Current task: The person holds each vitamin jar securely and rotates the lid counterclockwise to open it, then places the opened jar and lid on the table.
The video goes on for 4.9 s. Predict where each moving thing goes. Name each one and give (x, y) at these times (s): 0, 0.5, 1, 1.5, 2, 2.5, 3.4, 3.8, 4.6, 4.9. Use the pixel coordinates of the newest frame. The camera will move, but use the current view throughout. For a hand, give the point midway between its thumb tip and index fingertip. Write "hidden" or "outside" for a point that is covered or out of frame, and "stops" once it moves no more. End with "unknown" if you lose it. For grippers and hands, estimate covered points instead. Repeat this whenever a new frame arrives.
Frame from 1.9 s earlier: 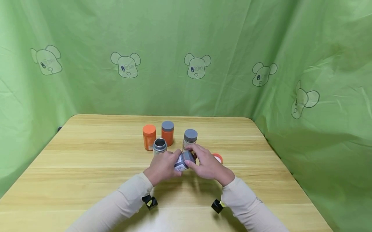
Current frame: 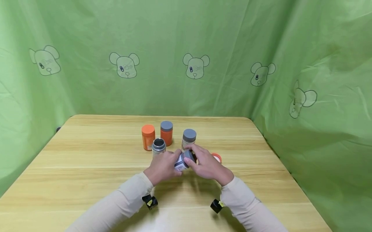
gray vitamin jar with white label: (178, 164) (179, 164) (179, 164) (179, 164) (179, 164) (179, 165) (179, 165) (179, 165) (173, 166) (166, 167)
gray lid with orange inner rim: (188, 158) (188, 158) (188, 158) (188, 158) (188, 158) (188, 158) (189, 158) (190, 158) (202, 152) (210, 150)
left hand: (190, 163) (190, 164) (190, 164) (190, 164) (190, 164) (190, 164) (190, 164) (190, 165) (184, 165) (178, 166)
right hand: (193, 152) (193, 153) (193, 153) (193, 153) (194, 153) (193, 155) (194, 154) (195, 154) (205, 150) (212, 149)

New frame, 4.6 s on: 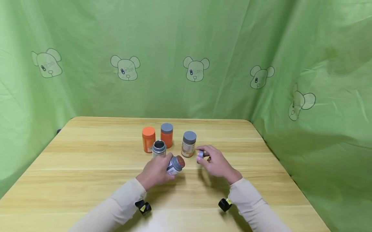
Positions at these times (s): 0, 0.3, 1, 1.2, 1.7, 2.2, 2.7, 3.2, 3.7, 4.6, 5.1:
gray vitamin jar with white label: (173, 168) (166, 168) (155, 165) (152, 164) (150, 161) (147, 158) stops
gray lid with orange inner rim: (202, 154) (210, 152) (212, 148) (212, 149) (212, 149) (212, 150) (212, 151) hidden hidden (213, 151) (213, 151)
gray vitamin jar with white label: (188, 147) (188, 147) (188, 147) (188, 147) (188, 147) (188, 147) (188, 147) (188, 147) (188, 147) (189, 158) (185, 165)
gray lid with orange inner rim: (189, 137) (189, 137) (189, 137) (189, 137) (189, 137) (189, 137) (189, 137) (189, 137) (190, 137) (191, 148) (188, 154)
left hand: (184, 167) (178, 168) (167, 163) (164, 162) (160, 159) (157, 157) (156, 156) (161, 147) (179, 151) (187, 157) (189, 161)
right hand: (205, 152) (212, 151) (222, 150) (223, 150) (222, 151) (222, 154) (222, 154) (212, 137) (199, 137) (194, 145) (191, 153)

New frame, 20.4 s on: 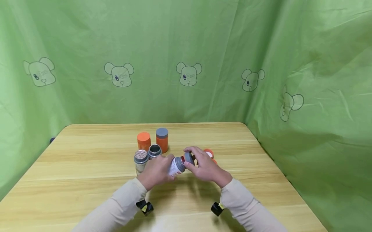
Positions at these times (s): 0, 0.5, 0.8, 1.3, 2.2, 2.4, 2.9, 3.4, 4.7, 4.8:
gray lid with orange inner rim: (189, 159) (196, 150) (202, 148) (202, 145) (204, 145) (203, 145) (204, 146) (203, 144) hidden hidden
left hand: (184, 169) (182, 169) (183, 169) (185, 167) (187, 163) (186, 162) (184, 160) (185, 156) (186, 179) (188, 180)
right hand: (193, 156) (199, 149) (206, 146) (211, 146) (213, 147) (213, 147) (214, 148) (209, 141) (171, 136) (171, 135)

